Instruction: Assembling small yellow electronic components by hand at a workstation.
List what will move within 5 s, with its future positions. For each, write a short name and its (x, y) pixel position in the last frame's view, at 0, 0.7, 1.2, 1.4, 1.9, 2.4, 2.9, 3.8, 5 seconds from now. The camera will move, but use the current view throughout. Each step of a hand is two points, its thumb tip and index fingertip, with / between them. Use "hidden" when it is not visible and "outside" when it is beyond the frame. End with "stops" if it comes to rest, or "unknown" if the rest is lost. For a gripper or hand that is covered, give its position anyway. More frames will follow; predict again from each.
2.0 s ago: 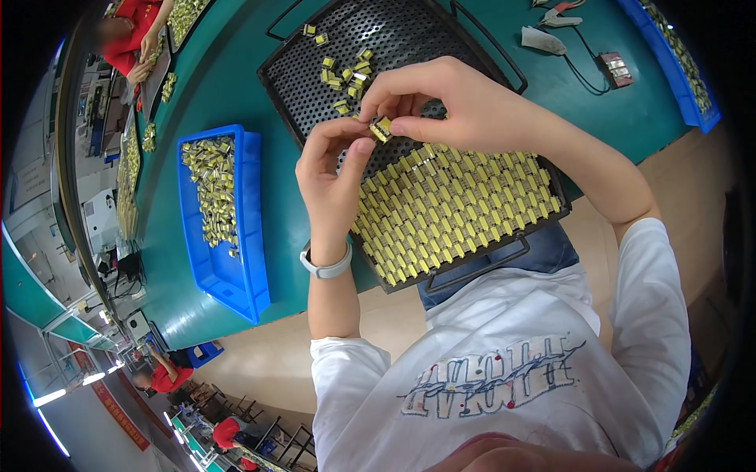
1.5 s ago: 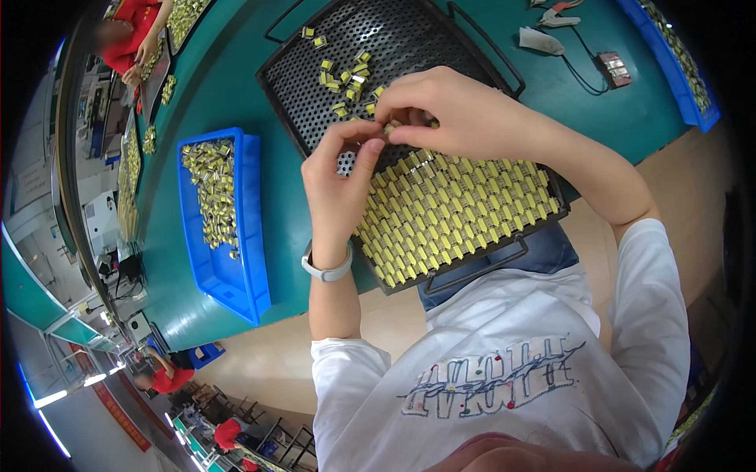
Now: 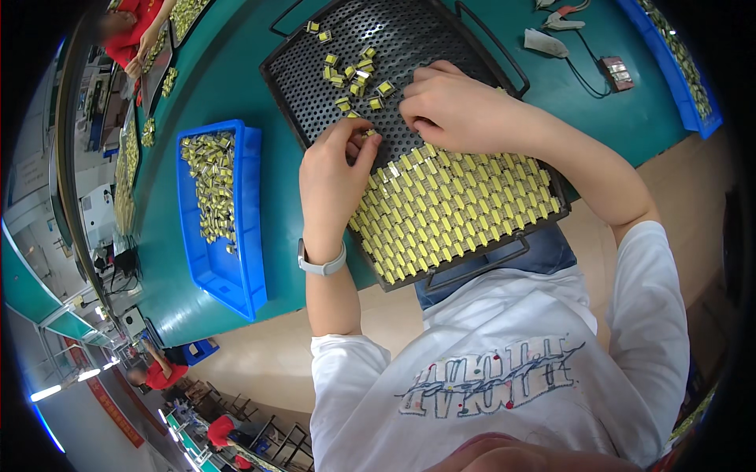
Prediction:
small yellow transformer component: (370, 133) (379, 131) (382, 141) (386, 141) (387, 136) (390, 139) (389, 141) (395, 130) (408, 135)
left hand: (378, 140)/(367, 131) (371, 130)/(378, 118) (370, 140)/(372, 132) (367, 134)/(372, 131) (372, 138)/(373, 127) (376, 141)/(377, 127) (376, 141)/(378, 128) (383, 132)/(382, 127) (389, 141)/(393, 130)
right hand: (422, 123)/(427, 126) (426, 128)/(432, 127) (397, 151)/(385, 131) (394, 155)/(387, 130) (396, 151)/(389, 124) (398, 149)/(391, 125) (398, 151)/(395, 128) (406, 136)/(397, 122) (411, 126)/(414, 125)

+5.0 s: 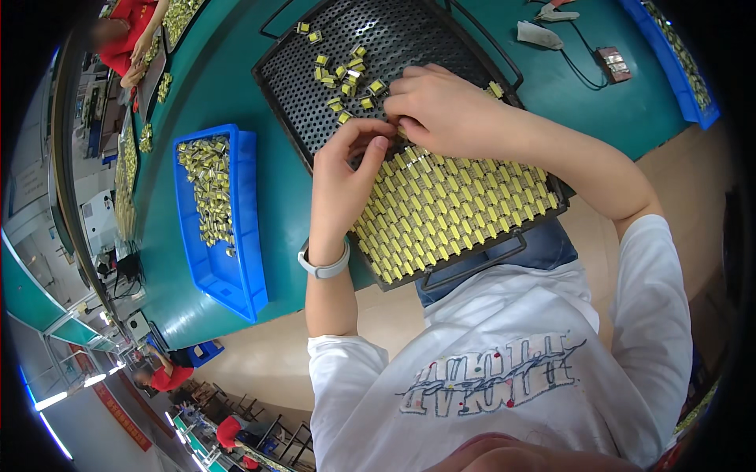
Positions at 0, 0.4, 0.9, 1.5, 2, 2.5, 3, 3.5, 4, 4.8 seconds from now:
small yellow transformer component: (376, 87) (376, 87) (376, 87) (385, 94) (398, 104) (404, 145) (407, 146) (412, 149) (402, 143) (406, 143)
left hand: (382, 140)/(386, 129) (387, 141)/(391, 130) (371, 135)/(369, 118) (352, 132)/(352, 119) (369, 143)/(358, 124) (411, 162)/(389, 142) (416, 171)/(394, 151) (417, 171)/(395, 152) (412, 161)/(385, 140) (411, 158)/(384, 138)
right hand: (405, 125)/(407, 123) (410, 126)/(411, 125) (408, 122)/(410, 115) (405, 105)/(380, 89) (407, 102)/(397, 97) (407, 137)/(406, 138) (419, 148)/(415, 147) (419, 149)/(414, 145) (417, 144)/(409, 133) (422, 143)/(415, 132)

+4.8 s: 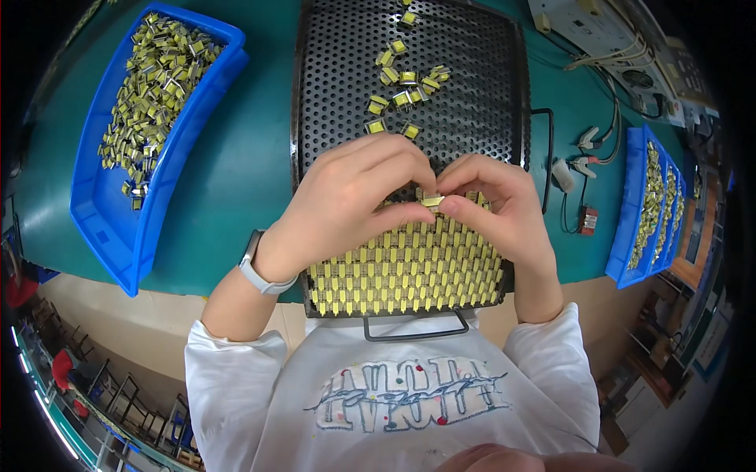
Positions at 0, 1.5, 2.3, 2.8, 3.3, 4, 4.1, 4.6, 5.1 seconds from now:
small yellow transformer component: (432, 202) hidden (444, 153) stops
small yellow transformer component: (376, 126) (456, 182) (438, 183) stops
left hand: (428, 218)/(421, 186) (437, 199)/(448, 175) (419, 200)/(436, 176) (415, 201)/(432, 177) (415, 200)/(432, 175) (423, 207)/(440, 171) (424, 209)/(441, 173) (431, 203)/(435, 165) (434, 204)/(436, 166)
right hand: (442, 207)/(439, 192) (454, 196)/(453, 163) (443, 205)/(444, 164) (439, 202)/(445, 166) (443, 201)/(445, 164) (451, 196)/(450, 155) (450, 197)/(448, 157) (449, 204)/(449, 156) (447, 208)/(454, 162)

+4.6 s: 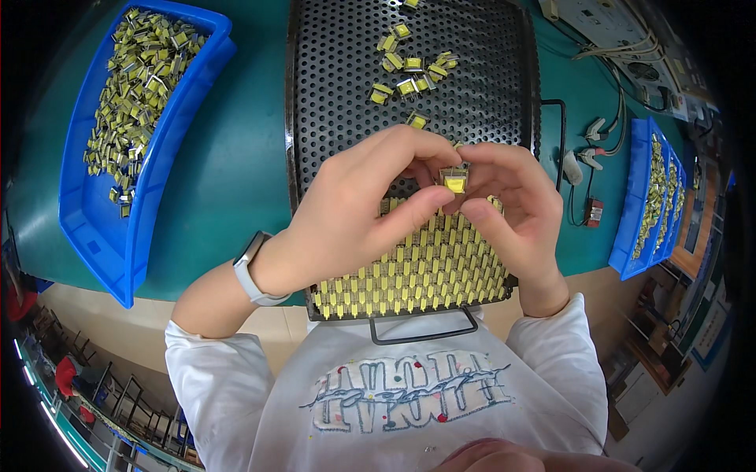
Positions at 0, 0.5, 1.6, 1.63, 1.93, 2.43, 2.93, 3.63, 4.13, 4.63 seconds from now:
small yellow transformer component: (456, 146) (456, 146) (456, 146) (456, 146) (456, 146) (456, 146) (448, 147) (441, 148) (439, 166) (444, 180)
small yellow transformer component: (455, 181) (457, 185) (456, 185) (456, 185) (455, 185) (454, 184) (454, 183) (399, 152) (399, 164) hidden
left hand: (441, 200)/(446, 160) (446, 202)/(447, 161) (445, 204)/(448, 159) (444, 204)/(449, 159) (443, 203)/(447, 161) (444, 201)/(447, 161) (443, 200)/(451, 158) (400, 164)/(390, 149) (420, 183)/(424, 150) (427, 195)/(432, 164)
right hand: (461, 201)/(460, 149) (457, 205)/(466, 157) (455, 205)/(462, 163) (456, 204)/(462, 163) (454, 205)/(462, 164) (453, 205)/(462, 163) (455, 203)/(464, 162) (447, 163)/(442, 137) (435, 176)/(448, 151) (436, 200)/(453, 171)

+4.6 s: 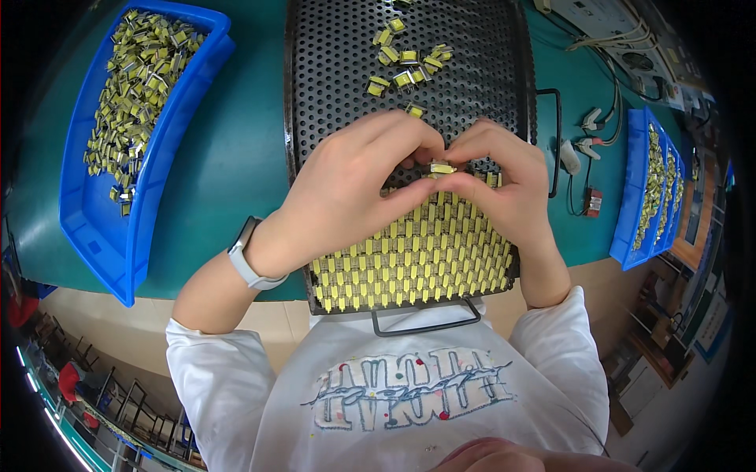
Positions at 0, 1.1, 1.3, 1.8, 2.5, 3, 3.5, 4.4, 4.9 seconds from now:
small yellow transformer component: (442, 169) (437, 165) (435, 164) (416, 162) (412, 176) (417, 183) (417, 179) hidden hidden
small yellow transformer component: hidden (396, 156) (396, 153) (396, 147) (400, 176) (400, 177) (400, 179) hidden hidden
small yellow transformer component: (403, 78) (403, 78) (403, 78) (403, 78) (403, 78) (403, 78) (404, 78) (432, 165) (429, 168)
left hand: (426, 185)/(430, 153) (435, 183)/(425, 154) (431, 183)/(425, 154) (393, 153)/(392, 136) (394, 167)/(392, 152) (402, 177)/(394, 169) (380, 123)/(399, 81) (426, 184)/(417, 147) (428, 182)/(416, 151)
right hand: (435, 190)/(451, 160) (449, 178)/(444, 155) (448, 175)/(443, 152) (429, 160)/(423, 146) (419, 178)/(419, 161) (427, 180)/(427, 169) (456, 125)/(454, 79) (442, 178)/(438, 142) (444, 182)/(439, 150)

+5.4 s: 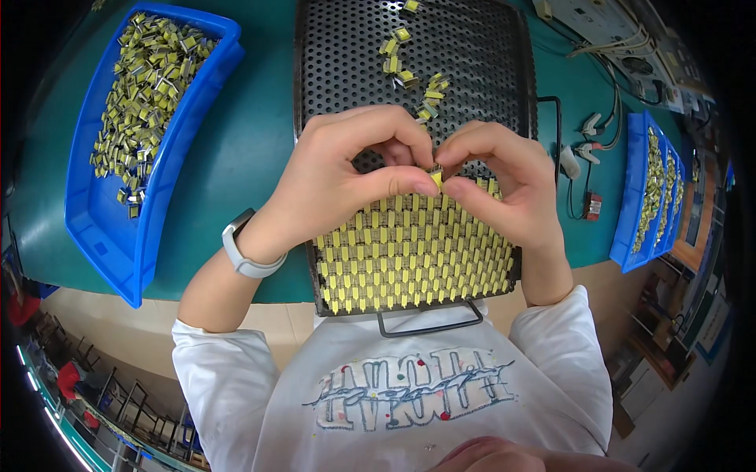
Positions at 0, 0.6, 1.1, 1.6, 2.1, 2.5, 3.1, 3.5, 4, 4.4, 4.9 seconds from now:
small yellow transformer component: (435, 177) (433, 180) (429, 165) (428, 165) (426, 164) (423, 161) (431, 153) (432, 153) (432, 160) (432, 156) (430, 167)
left hand: (431, 198)/(414, 164) (431, 205)/(408, 166) (432, 191)/(424, 138) (422, 177)/(422, 151) (417, 178)/(421, 150) (414, 178)/(418, 149) (428, 167)/(434, 133) (423, 161)/(436, 134) (425, 171)/(435, 139) (427, 168)/(435, 119) (422, 178)/(446, 129)
right hand: (447, 191)/(441, 159) (452, 184)/(445, 165) (450, 171)/(447, 155) (442, 178)/(450, 166) (448, 172)/(450, 161) (447, 167)/(446, 157) (448, 157)/(450, 145) (448, 155)/(450, 139) (449, 160)/(446, 145) (447, 163)/(447, 146) (447, 172)/(449, 161)

